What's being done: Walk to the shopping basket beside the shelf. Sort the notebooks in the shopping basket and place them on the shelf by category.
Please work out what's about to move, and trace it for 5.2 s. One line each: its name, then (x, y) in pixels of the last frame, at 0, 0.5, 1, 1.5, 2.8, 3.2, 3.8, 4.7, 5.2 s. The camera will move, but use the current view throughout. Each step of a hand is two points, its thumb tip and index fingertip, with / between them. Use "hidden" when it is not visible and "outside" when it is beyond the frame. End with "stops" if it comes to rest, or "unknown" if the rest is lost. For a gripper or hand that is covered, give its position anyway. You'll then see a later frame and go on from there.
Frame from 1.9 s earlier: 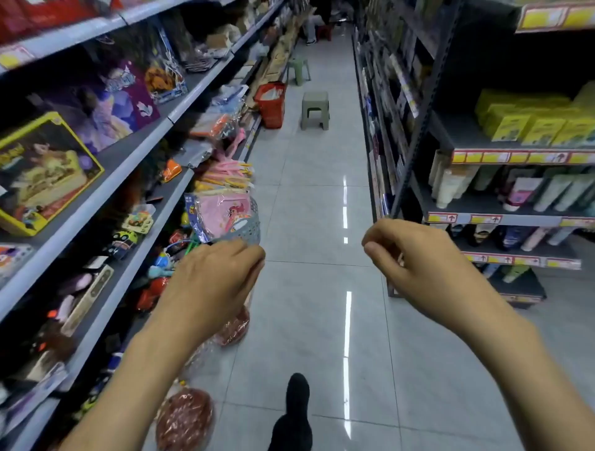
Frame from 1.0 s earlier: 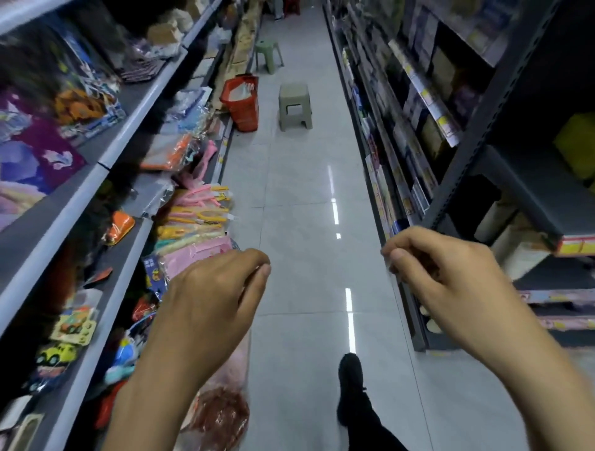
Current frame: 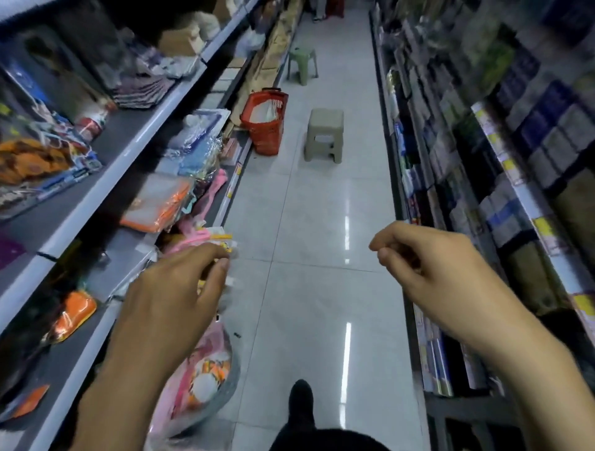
left hand: (224, 264)/(229, 263) (300, 111)/(300, 117) (348, 32)/(346, 41) (318, 10)/(317, 17) outside outside outside (254, 85)/(256, 88) (268, 98)/(265, 100)
right hand: (384, 253)/(371, 254) (383, 114)/(375, 117) (403, 36)/(397, 39) (360, 9)/(356, 14) outside outside outside (255, 79)/(259, 82) (270, 91)/(271, 94)

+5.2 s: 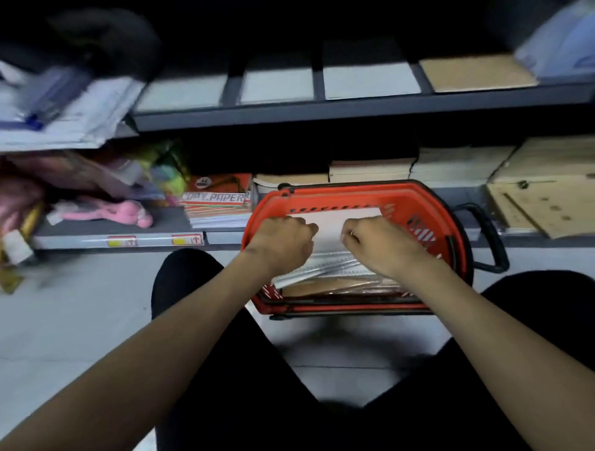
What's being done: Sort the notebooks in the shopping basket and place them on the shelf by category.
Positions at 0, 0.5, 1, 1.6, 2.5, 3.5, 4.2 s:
white spiral notebook in plastic wrap: (327, 232) (327, 232) (334, 233) (340, 214) (337, 168) (328, 202) (334, 157)
white spiral notebook in plastic wrap: (297, 273) (297, 273) (297, 273) (297, 273) (316, 248) (315, 248) (276, 158)
left hand: (314, 236)/(310, 229) (300, 199)/(302, 204) (306, 219)/(296, 214) (294, 204)/(298, 194) (284, 260)/(271, 257) (279, 207)/(294, 194) (307, 204)/(297, 177)
right hand: (345, 234)/(344, 241) (358, 208)/(355, 216) (362, 232)/(377, 215) (384, 223)/(399, 193) (378, 173)/(381, 163) (370, 204)/(373, 196) (359, 196)/(364, 173)

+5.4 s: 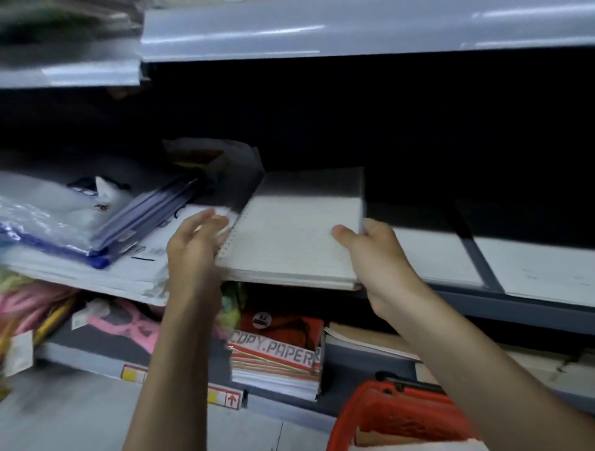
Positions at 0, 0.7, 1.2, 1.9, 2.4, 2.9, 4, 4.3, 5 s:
white spiral notebook in plastic wrap: (297, 228) (290, 235) (289, 224) (288, 221) (276, 225) stops
white notebooks with printed title: outside outside outside outside outside outside outside outside (479, 443)
left hand: (219, 221)/(222, 213) (210, 231)/(226, 223) (232, 243)/(228, 221) (231, 244)/(221, 228) (333, 282)/(310, 250) outside outside outside outside/(454, 443)
right hand: (337, 225)/(333, 224) (305, 279)/(328, 238) (297, 261)/(328, 237) (314, 256)/(332, 233) (394, 298)/(408, 251) outside outside outside outside

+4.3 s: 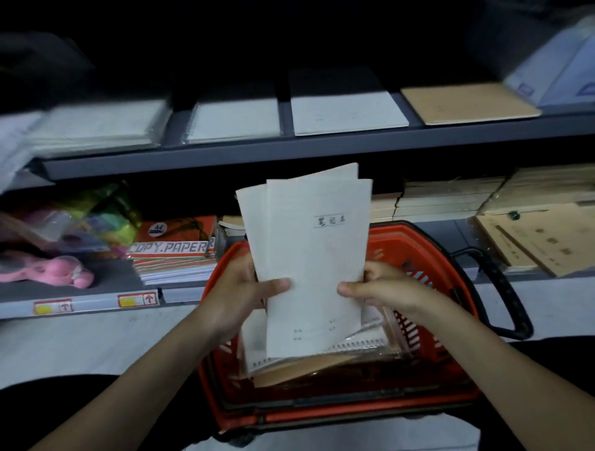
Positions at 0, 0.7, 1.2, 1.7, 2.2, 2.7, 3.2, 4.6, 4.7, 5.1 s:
white notebooks with printed title: (311, 265) (308, 253) (347, 29) (345, 104) (348, 96) (348, 90) (344, 93) (346, 105) stops
white spiral notebook in plastic wrap: (321, 349) (321, 349) (321, 349) (321, 349) (321, 349) (321, 349) (321, 349) (303, 297) (307, 298) (300, 288)
brown kraft notebook: hidden hidden hidden hidden hidden hidden hidden (303, 333) (303, 333) (291, 299)
left hand: (289, 280)/(295, 254) (281, 287)/(279, 255) (295, 108)/(274, 41) (302, 107)/(305, 96) (319, 145)/(303, 102) (315, 123)/(309, 107) (320, 126)/(298, 109) (293, 326)/(305, 307) (281, 320)/(290, 299) (292, 314)/(290, 315)
right hand: (338, 289)/(339, 277) (347, 289)/(343, 271) (398, 119)/(411, 76) (391, 117)/(400, 98) (393, 145)/(399, 121) (391, 125)/(394, 110) (391, 127)/(396, 113) (332, 347)/(315, 303) (322, 333)/(315, 301) (330, 292)/(334, 287)

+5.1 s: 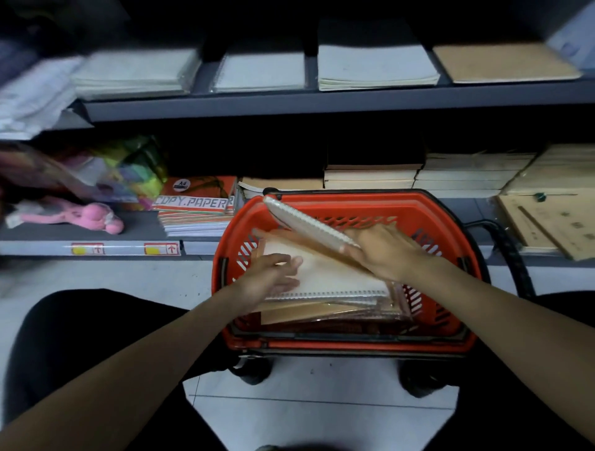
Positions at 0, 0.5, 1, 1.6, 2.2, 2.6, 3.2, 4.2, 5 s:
white spiral notebook in plastic wrap: (311, 226) (299, 237) (319, 284) (329, 251) (270, 59) (149, 48) (150, 70) (134, 62) (134, 62)
brown kraft notebook: (302, 244) (276, 234) (254, 227) (259, 215) (266, 198) hidden hidden (311, 285) (384, 182)
left hand: (302, 261)/(300, 265) (284, 245)/(292, 234) (292, 263)/(297, 254) (283, 241)/(267, 219) (181, 46)/(193, 32) (49, 23)/(49, 11) (66, 64)/(58, 54) (291, 269)/(275, 261) (337, 218)/(336, 186)
right hand: (340, 243)/(344, 242) (312, 259)/(311, 230) (331, 255)/(335, 258) (351, 211)/(344, 200) (284, 86)/(290, 53) (150, 21)/(149, 17) (149, 81)/(176, 45) (333, 289)/(359, 272) (443, 224)/(446, 213)

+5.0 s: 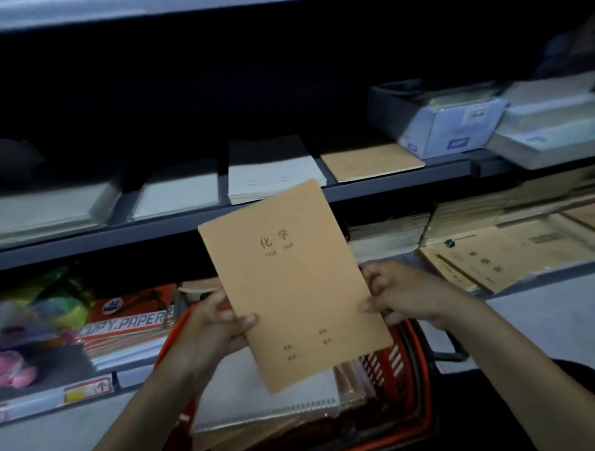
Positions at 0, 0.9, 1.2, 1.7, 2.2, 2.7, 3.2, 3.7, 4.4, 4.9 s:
brown kraft notebook: (293, 284) (371, 173) (363, 164) (361, 167) (376, 156) (376, 156) (376, 156) (376, 156) (376, 156) hidden
white spiral notebook in plastic wrap: (251, 391) (251, 391) (251, 391) (251, 391) (251, 391) (234, 368) (120, 351) outside outside outside
left hand: (262, 324)/(257, 290) (363, 185)/(346, 166) (351, 169)/(340, 176) (350, 171)/(338, 173) (245, 324)/(240, 319) (205, 361)/(204, 366) (232, 332)/(242, 346) (136, 267)/(148, 250) outside outside
right hand: (358, 306)/(357, 295) (419, 181)/(431, 160) (409, 163)/(420, 151) (414, 159)/(423, 151) (302, 292)/(304, 284) (310, 384)/(297, 375) (242, 372)/(230, 342) (214, 331)/(241, 270) (73, 181)/(80, 176) (48, 232)/(80, 187)

